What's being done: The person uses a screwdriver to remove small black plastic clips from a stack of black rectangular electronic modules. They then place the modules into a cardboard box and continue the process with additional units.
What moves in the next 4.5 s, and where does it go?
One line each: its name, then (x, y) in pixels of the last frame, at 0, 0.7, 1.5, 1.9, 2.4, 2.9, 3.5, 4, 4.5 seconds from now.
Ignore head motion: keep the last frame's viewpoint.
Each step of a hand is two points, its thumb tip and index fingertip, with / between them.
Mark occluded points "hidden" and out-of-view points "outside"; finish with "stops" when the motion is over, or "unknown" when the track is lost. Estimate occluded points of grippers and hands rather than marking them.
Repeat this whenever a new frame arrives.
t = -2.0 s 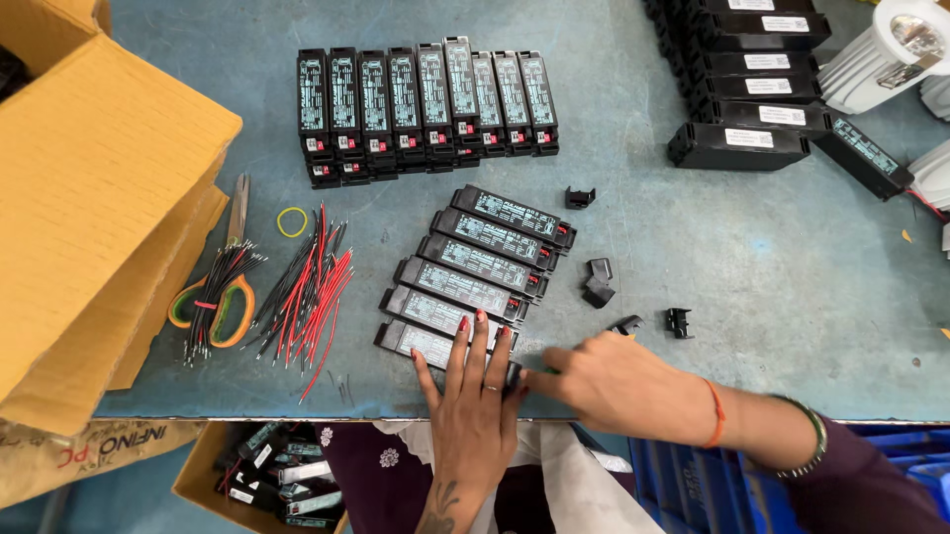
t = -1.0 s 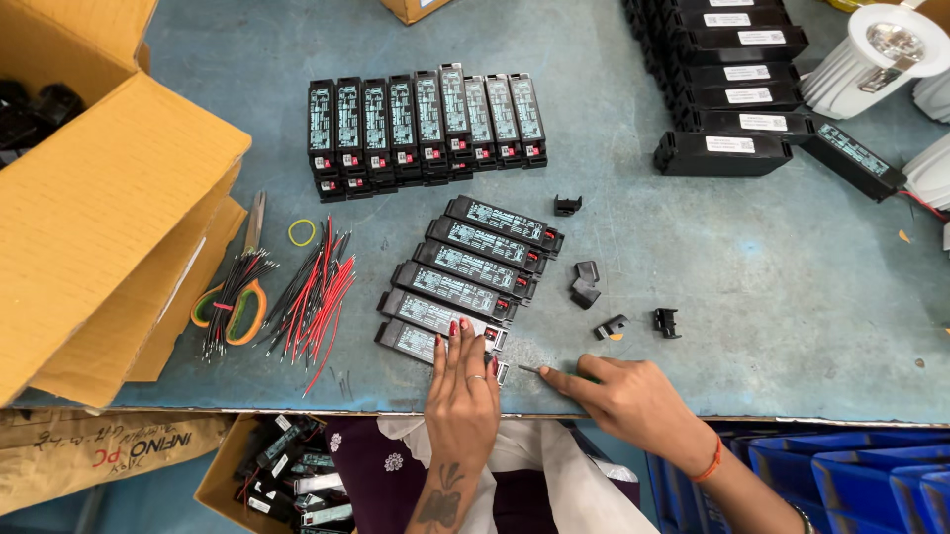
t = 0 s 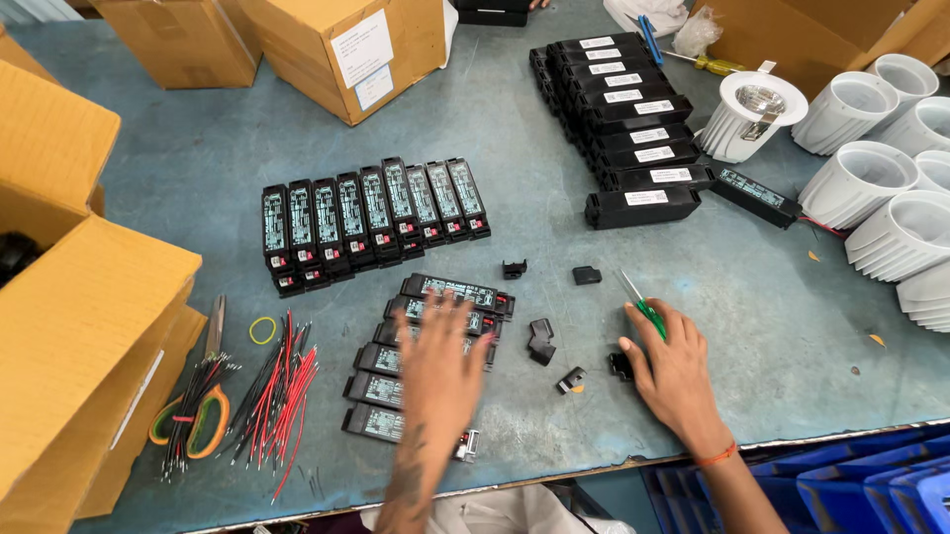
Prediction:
green-handled screwdriver: (641, 304) (663, 312) stops
black rectangular electronic module: (430, 340) (430, 340) (430, 340) (430, 340) (430, 340) (430, 340) (434, 346) (437, 351) (450, 359)
black rectangular electronic module: (414, 365) (414, 365) (414, 365) (414, 365) (414, 365) (414, 365) (420, 371) (425, 376) (452, 390)
black rectangular electronic module: (405, 396) (405, 396) (405, 396) (405, 396) (405, 396) (405, 396) (411, 400) (415, 403) (459, 421)
black rectangular electronic module: (405, 430) (405, 430) (405, 430) (405, 430) (405, 430) (405, 430) (405, 430) (438, 442) (472, 453)
bunch of small black plastic clips: (542, 341) (553, 289) (579, 300) (576, 289) (592, 304) (258, 136) hidden hidden hidden
left hand: (486, 336)/(462, 302) (454, 355)/(426, 309) (453, 351)/(426, 307) (451, 354)/(424, 310) (458, 357)/(430, 313) (448, 362)/(420, 320) (428, 351)/(410, 313) (439, 305)/(439, 276) (435, 322)/(424, 297)
right hand: (621, 342)/(628, 304) (506, 306)/(493, 272) (565, 308)/(563, 291) (554, 293)/(557, 278) (569, 312)/(576, 298) (169, 134)/(182, 113) (331, 335)/(320, 315) (387, 465)/(371, 413) (495, 464)/(454, 438)

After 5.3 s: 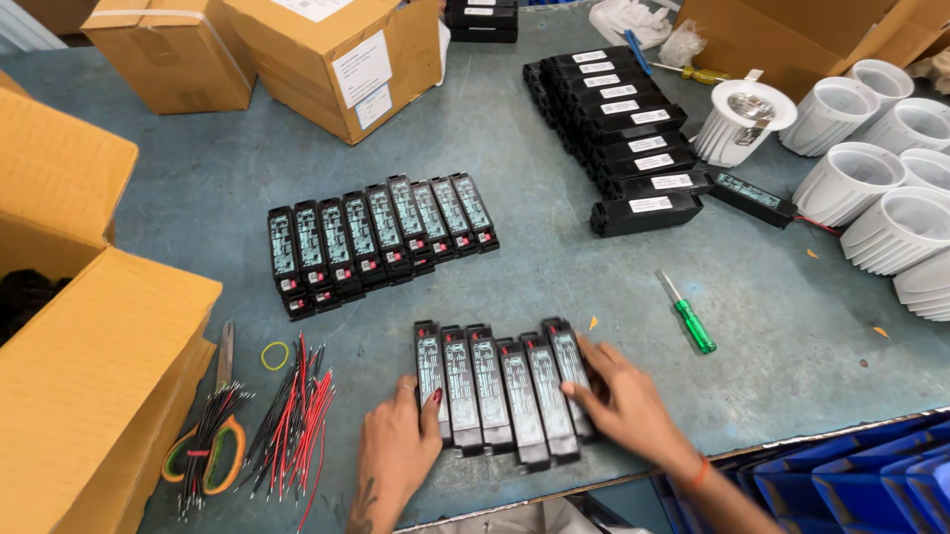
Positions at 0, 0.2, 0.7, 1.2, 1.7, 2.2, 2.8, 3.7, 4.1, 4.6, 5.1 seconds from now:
green-handled screwdriver: (687, 314) (687, 314) (687, 314) (687, 314) (687, 314) (686, 308) (637, 345) (583, 337) (580, 322) (596, 333) (569, 352)
black rectangular electronic module: (430, 381) (423, 410) (410, 421) (416, 432) (415, 433) (413, 414) stops
black rectangular electronic module: (460, 389) (455, 405) (437, 430) (442, 416) (448, 413) (435, 392) stops
black rectangular electronic module: (490, 389) (481, 392) (454, 411) (465, 391) (471, 385) (452, 368) stops
black rectangular electronic module: (522, 403) (516, 393) (468, 387) (480, 369) (479, 359) (467, 344) stops
black rectangular electronic module: (551, 396) (537, 375) (496, 369) (497, 340) (488, 334) (488, 323) stops
black rectangular electronic module: (572, 377) (538, 332) (505, 316) (489, 308) (474, 301) (473, 291) (474, 296) (492, 298) stops
left hand: (433, 397)/(417, 386) (433, 430)/(416, 415) (433, 406)/(398, 367) (498, 409)/(470, 349) (489, 380)/(462, 329) (541, 355)/(538, 321) (545, 332)/(502, 260) (534, 311)/(522, 282) (538, 311)/(518, 283) (523, 307)/(515, 273) (519, 327)/(502, 283)
right hand: (565, 387)/(577, 336) (534, 339)/(531, 298) (520, 395)/(537, 314) (500, 383)/(487, 325) (496, 368)/(484, 308) (676, 333)/(695, 293) (637, 356)/(635, 335) (588, 349)/(571, 319) (592, 329)/(549, 312) (602, 341)/(578, 326) (589, 365)/(565, 346)

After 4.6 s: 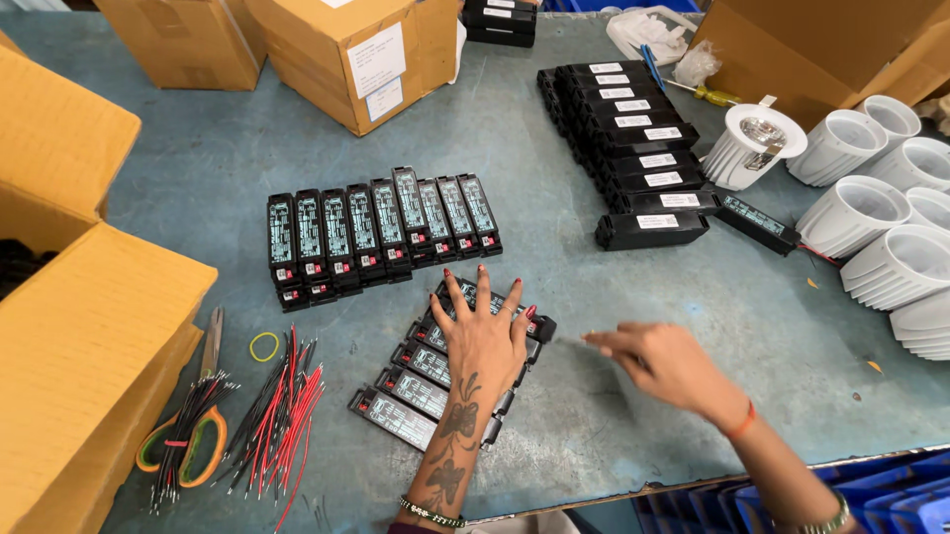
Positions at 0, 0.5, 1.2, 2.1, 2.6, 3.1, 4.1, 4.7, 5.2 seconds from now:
green-handled screwdriver: (597, 344) (568, 362) hidden (559, 383) (548, 378) (565, 394) hidden (534, 427) (535, 428)
left hand: (525, 315)/(518, 279) (520, 336)/(504, 288) (515, 334)/(510, 292) (510, 349)/(472, 297) (505, 348)/(467, 299) (501, 346)/(463, 299) (496, 361)/(446, 312) (490, 374)/(441, 325) (489, 376)/(443, 328)
right hand: (605, 354)/(581, 338) (590, 379)/(567, 358) (578, 358)/(548, 353) (587, 400)/(551, 381) (571, 390)/(537, 376) (595, 408)/(555, 392) (554, 402)/(525, 398) (562, 447)/(526, 425) (546, 445)/(508, 424)

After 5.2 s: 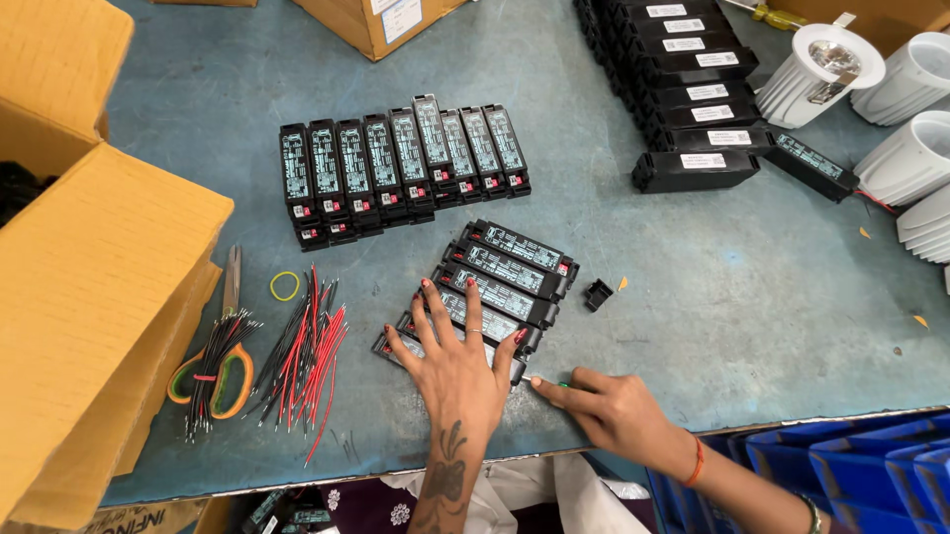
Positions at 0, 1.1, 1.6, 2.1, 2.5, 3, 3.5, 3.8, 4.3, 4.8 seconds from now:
green-handled screwdriver: (561, 387) (529, 404) (575, 376) (624, 346) (670, 278) (699, 285) stops
bunch of small black plastic clips: (597, 295) (597, 295) (597, 295) (597, 295) (597, 295) (597, 295) (606, 289) (610, 276) (610, 276) (618, 280)
left hand: (514, 332)/(467, 282) (488, 354)/(446, 303) (492, 350)/(448, 301) (447, 343)/(422, 297) (514, 271)/(519, 232) (517, 271)/(523, 234) (514, 268)/(516, 228) (459, 286)/(448, 242) (461, 296)/(442, 256) (463, 299)/(444, 254)
right hand: (571, 404)/(533, 382) (565, 428)/(522, 405) (547, 413)/(511, 399) (641, 374)/(613, 338) (633, 308)/(630, 271) (513, 370)/(525, 330) (584, 347)/(595, 301) (489, 428)/(473, 381) (448, 420)/(482, 402) (587, 295)/(598, 260)

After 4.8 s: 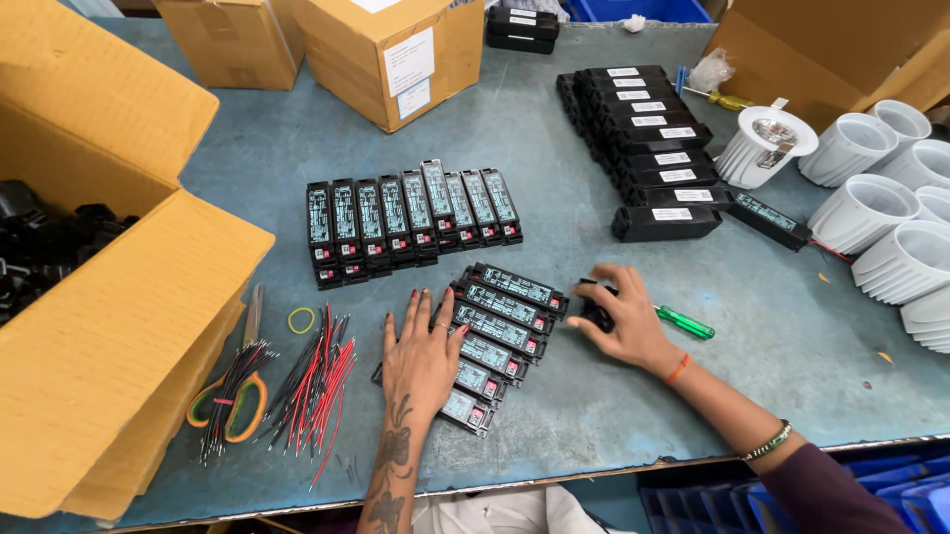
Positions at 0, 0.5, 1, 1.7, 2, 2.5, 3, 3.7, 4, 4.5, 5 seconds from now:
green-handled screwdriver: (675, 319) (675, 319) (675, 319) (675, 319) (675, 319) (675, 319) (675, 319) (623, 306) (606, 312) (606, 320) (601, 326)
black rectangular electronic module: (438, 398) (438, 398) (438, 398) (438, 398) (442, 401) (439, 397) (417, 388) stops
black rectangular electronic module: (456, 372) (456, 372) (456, 372) (456, 372) (456, 372) (454, 368) (434, 360) stops
black rectangular electronic module: (518, 286) (518, 286) (518, 286) (518, 286) (518, 286) (511, 286) (516, 292) (528, 310) stops
bunch of small black plastic clips: (598, 309) (603, 341) (599, 283) outside hidden hidden hidden hidden hidden hidden hidden
left hand: (462, 328)/(446, 288) (461, 327)/(446, 290) (462, 329)/(445, 292) (436, 331)/(421, 301) (431, 367)/(412, 326) (442, 370)/(420, 327) (537, 305)/(529, 268) (548, 326)/(546, 304) (552, 323)/(546, 294) stops
right hand: (571, 322)/(580, 292) (588, 363)/(585, 325) (575, 291)/(576, 275) outside (444, 321)/(411, 254) (497, 342)/(488, 274) (651, 311)/(665, 269) (633, 299)/(629, 285) (609, 313)/(601, 304) (599, 326)/(595, 317) (591, 333)/(589, 332)

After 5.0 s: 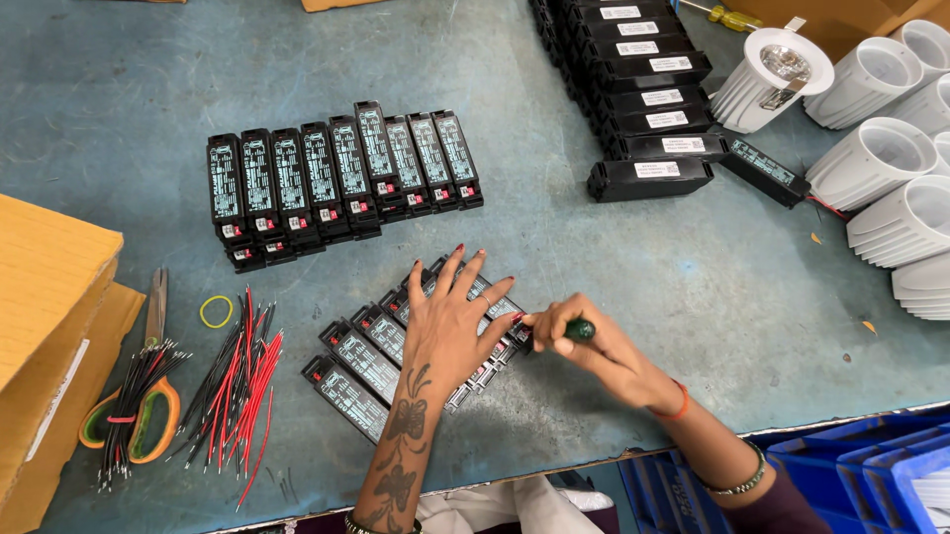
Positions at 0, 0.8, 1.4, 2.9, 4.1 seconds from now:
green-handled screwdriver: (573, 329) (591, 340) (551, 337) (534, 358) (505, 379)
left hand: (513, 315)/(509, 281) (505, 317)/(501, 272) (492, 326)/(480, 279) (472, 357)/(457, 305) (445, 370)/(424, 318)
right hand: (560, 340)/(558, 339) (573, 345)/(583, 338) (531, 345)/(540, 339) (512, 370)/(523, 362) (480, 390)/(493, 383)

